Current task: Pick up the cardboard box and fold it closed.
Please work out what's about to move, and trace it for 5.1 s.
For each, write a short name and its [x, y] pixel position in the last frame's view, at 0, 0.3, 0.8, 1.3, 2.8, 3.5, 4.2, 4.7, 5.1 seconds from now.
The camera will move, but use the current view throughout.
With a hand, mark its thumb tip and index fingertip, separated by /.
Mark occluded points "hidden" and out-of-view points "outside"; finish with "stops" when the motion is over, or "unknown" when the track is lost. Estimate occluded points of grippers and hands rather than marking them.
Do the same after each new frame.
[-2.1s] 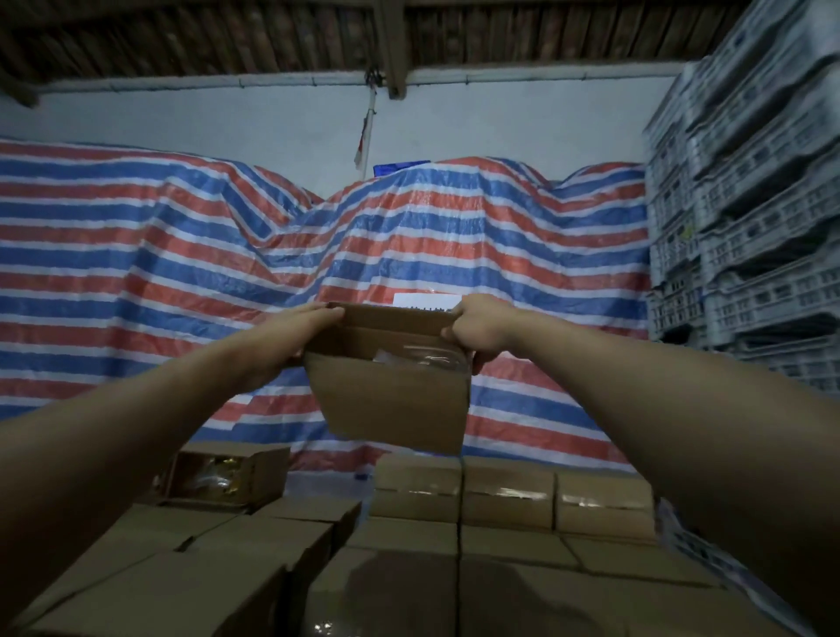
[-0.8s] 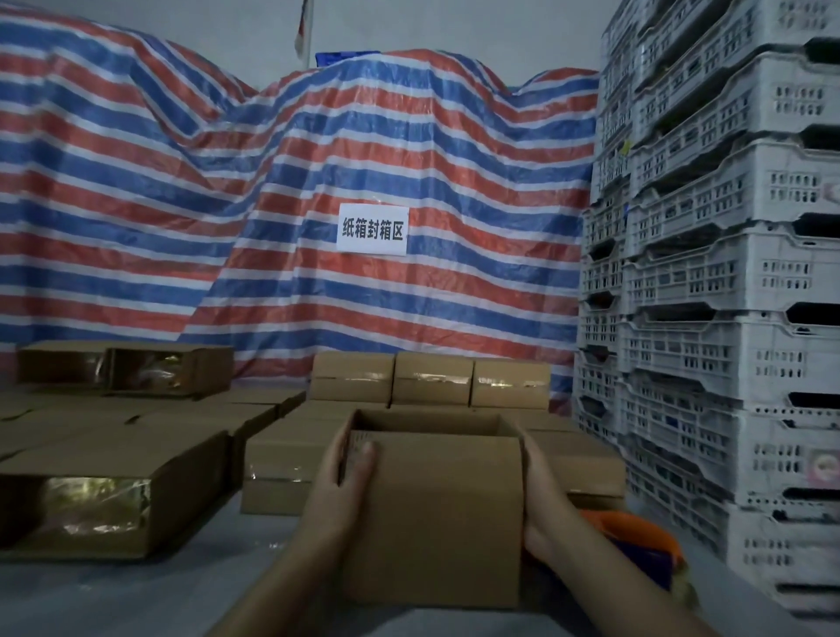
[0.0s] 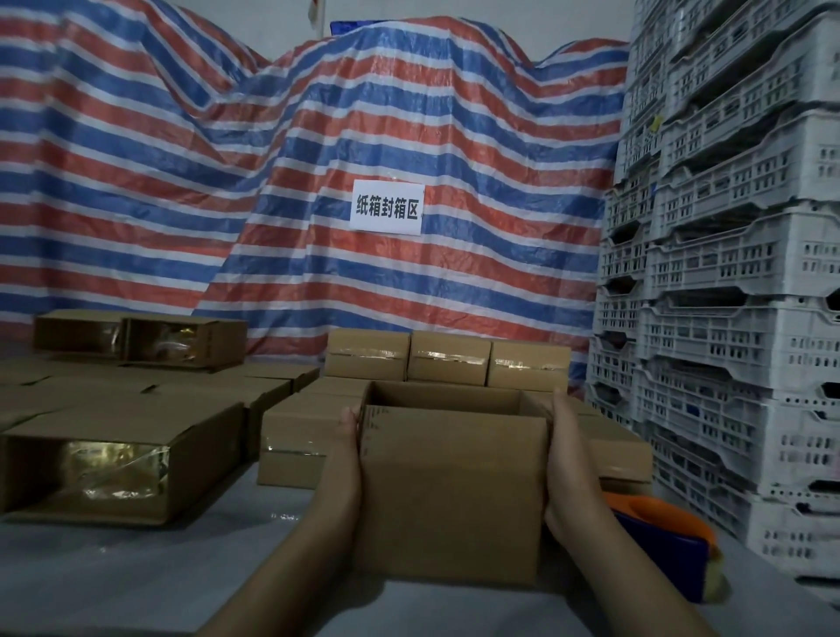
brown cardboard box: [450, 486] [449, 485] [447, 486] [452, 486] [451, 495] [450, 500] [449, 503] [465, 512] [463, 515]
orange and blue tape dispenser: [663, 544] [663, 544] [663, 544] [663, 544] [663, 544] [663, 544] [663, 544] [663, 544] [614, 543]
left hand: [347, 409]/[397, 423] [353, 407]/[401, 431] [375, 413]/[383, 402] [380, 430]/[398, 430] [380, 412]/[398, 413] [377, 424]/[361, 377] [375, 429]/[392, 429] [500, 466]/[475, 429] [501, 465]/[477, 427]
right hand: [547, 385]/[502, 401] [495, 402]/[495, 392] [499, 399]/[515, 365] [559, 397]/[520, 387] [545, 424]/[498, 437] [513, 439]/[519, 402] [515, 436]/[486, 441] [513, 435]/[489, 443] [561, 448]/[577, 470]

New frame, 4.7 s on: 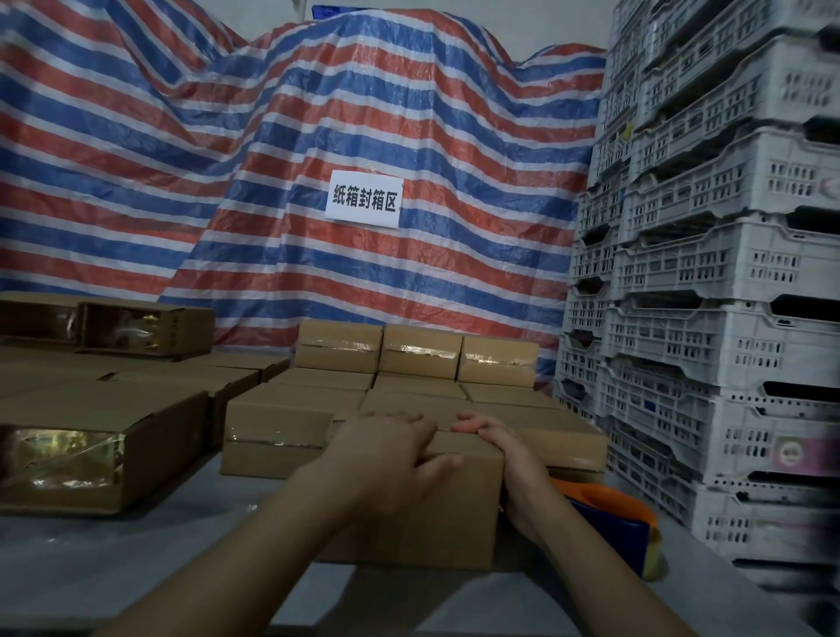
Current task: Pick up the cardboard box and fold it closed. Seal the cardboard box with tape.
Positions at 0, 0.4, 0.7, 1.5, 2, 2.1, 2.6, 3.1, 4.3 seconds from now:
orange and blue tape dispenser: [610, 525] [561, 525] [558, 512] [446, 373] [439, 375] [439, 375] [442, 375] [481, 388] [456, 398]
left hand: [459, 454]/[439, 419] [460, 453]/[441, 417] [458, 453]/[444, 408] [352, 335]/[398, 382] [371, 362]/[389, 377] [377, 360]/[388, 372] [368, 378]/[364, 364] [326, 381]/[323, 362] [323, 427]/[313, 428]
right hand: [475, 425]/[451, 432] [520, 438]/[534, 459] [535, 483]/[578, 516] [428, 308]/[432, 346] [418, 310]/[423, 351] [418, 311]/[423, 352] [410, 316]/[427, 352] [433, 334]/[463, 369] [402, 365]/[427, 376]

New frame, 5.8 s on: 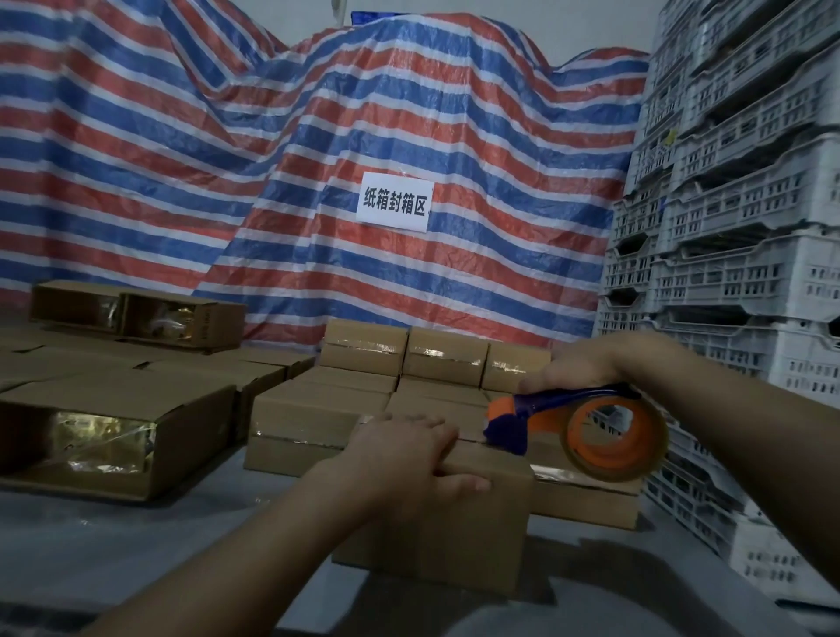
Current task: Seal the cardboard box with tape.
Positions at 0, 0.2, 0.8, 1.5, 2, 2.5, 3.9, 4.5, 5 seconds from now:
brown cardboard box: [444, 519] [443, 518] [446, 526] [446, 533] [447, 531] [445, 536] [412, 308] [358, 346] [352, 359]
orange and blue tape dispenser: [584, 428] [620, 427] [638, 463] [665, 479] [611, 542] [573, 512] stops
left hand: [484, 479]/[457, 428] [484, 479]/[459, 429] [535, 496]/[520, 434] [538, 494]/[523, 434] [538, 496]/[521, 436] [536, 497]/[513, 444] [364, 251]/[361, 261] [337, 314]/[325, 324] [334, 321]/[322, 331]
right hand: [507, 382]/[545, 400] [538, 379]/[577, 402] [554, 402]/[596, 433] [571, 456]/[609, 449] [588, 510]/[654, 549] [499, 360]/[489, 357] [450, 313]/[481, 292] [393, 319]/[392, 335] [392, 325]/[401, 354]

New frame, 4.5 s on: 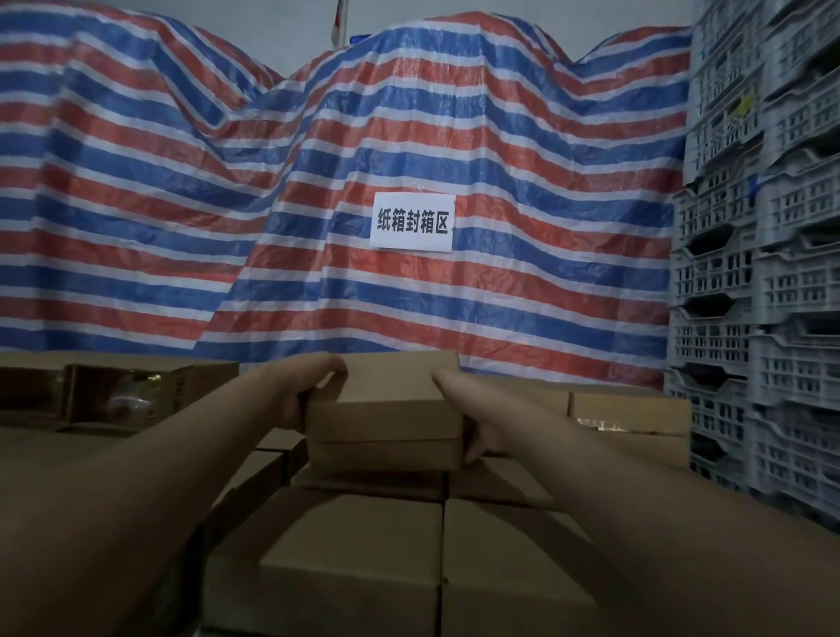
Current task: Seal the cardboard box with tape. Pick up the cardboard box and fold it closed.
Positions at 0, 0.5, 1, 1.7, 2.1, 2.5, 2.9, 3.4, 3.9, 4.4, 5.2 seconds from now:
brown cardboard box: [385, 410] [376, 425] stops
brown cardboard box: [147, 393] [147, 393] [147, 393] [147, 393] [147, 393] [147, 393] [144, 401] [150, 375] [151, 353] [419, 527] outside
left hand: [350, 373]/[335, 389] [348, 382]/[331, 397] [308, 346]/[301, 368] [331, 375]/[308, 498] [90, 555]/outside outside [46, 392]/[47, 372] [40, 371]/[34, 357] outside/[20, 233] [155, 235]/[249, 294] [391, 580]/[417, 574]
right hand: [433, 373]/[432, 396] [431, 380]/[446, 419] [462, 363]/[460, 408] [502, 457]/[557, 560] [356, 592]/outside [91, 380]/[111, 392] [124, 377]/[156, 359] [177, 338]/[182, 338] [212, 251]/[226, 276] [599, 314]/[573, 369] [600, 568]/[609, 589]

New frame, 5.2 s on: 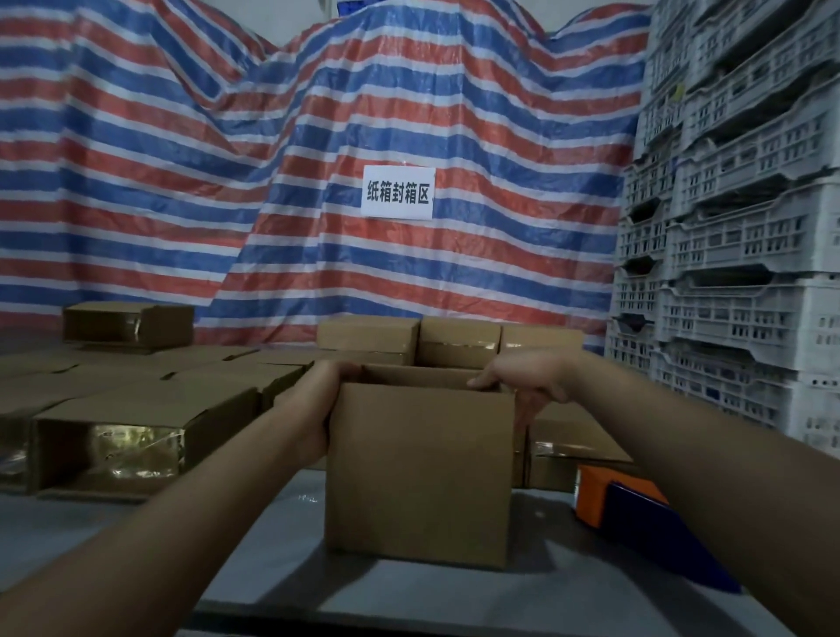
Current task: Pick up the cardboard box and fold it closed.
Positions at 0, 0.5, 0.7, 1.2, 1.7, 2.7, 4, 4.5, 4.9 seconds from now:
brown cardboard box: [420, 468] [419, 466] [419, 468] [422, 469] [424, 471] [423, 472] [423, 485] [423, 494] [423, 497]
left hand: [367, 372]/[380, 380] [365, 357]/[389, 386] [363, 362]/[384, 381] [352, 365]/[382, 391] [363, 397]/[357, 378] [324, 372]/[381, 396] [355, 406]/[369, 391] [473, 435]/[456, 397] [470, 442]/[451, 403]
right hand: [466, 383]/[473, 397] [474, 380]/[460, 376] [477, 374]/[464, 380] [481, 367]/[459, 396] [481, 365]/[461, 396] [479, 409]/[468, 416] [472, 418]/[453, 409] [475, 417]/[457, 421] [529, 402]/[529, 424]

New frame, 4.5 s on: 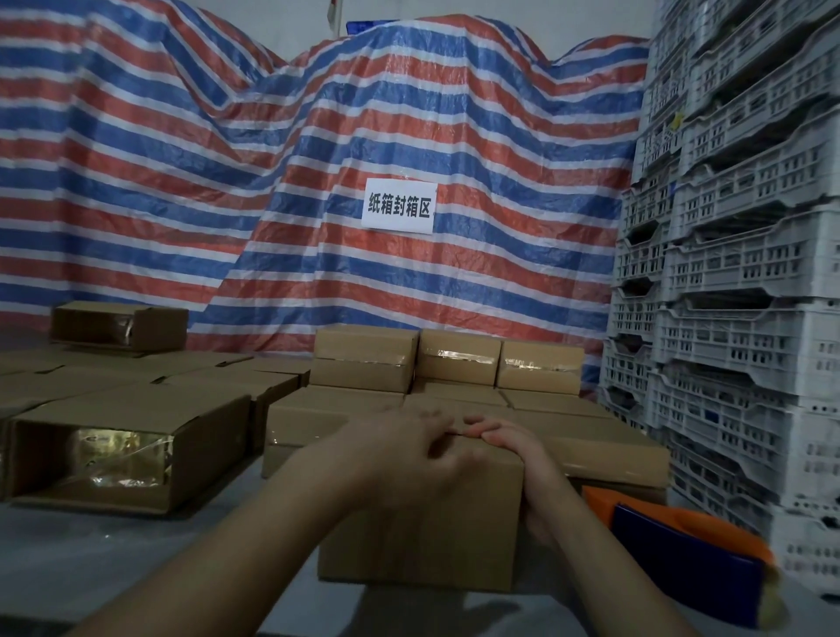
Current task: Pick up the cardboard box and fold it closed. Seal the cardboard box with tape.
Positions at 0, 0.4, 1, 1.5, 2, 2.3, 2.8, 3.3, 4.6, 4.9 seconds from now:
orange and blue tape dispenser: [685, 554] [685, 554] [657, 552] [517, 361] [385, 366] [387, 368] [459, 381] [424, 393] [435, 404] [532, 398]
left hand: [479, 450]/[460, 410] [475, 458]/[454, 416] [449, 414]/[455, 412] [409, 369]/[424, 389] [370, 336]/[395, 370] [386, 354]/[393, 363] [354, 387]/[364, 382] [328, 393]/[330, 415] [367, 406]/[357, 435] [369, 408]/[357, 436]
right hand: [478, 432]/[460, 435] [535, 418]/[534, 441] [610, 517]/[666, 547] [522, 300]/[518, 351] [430, 306]/[433, 347] [416, 306]/[429, 347] [465, 325]/[477, 361] [419, 346]/[444, 366] [411, 362]/[438, 378] [486, 360]/[534, 384]

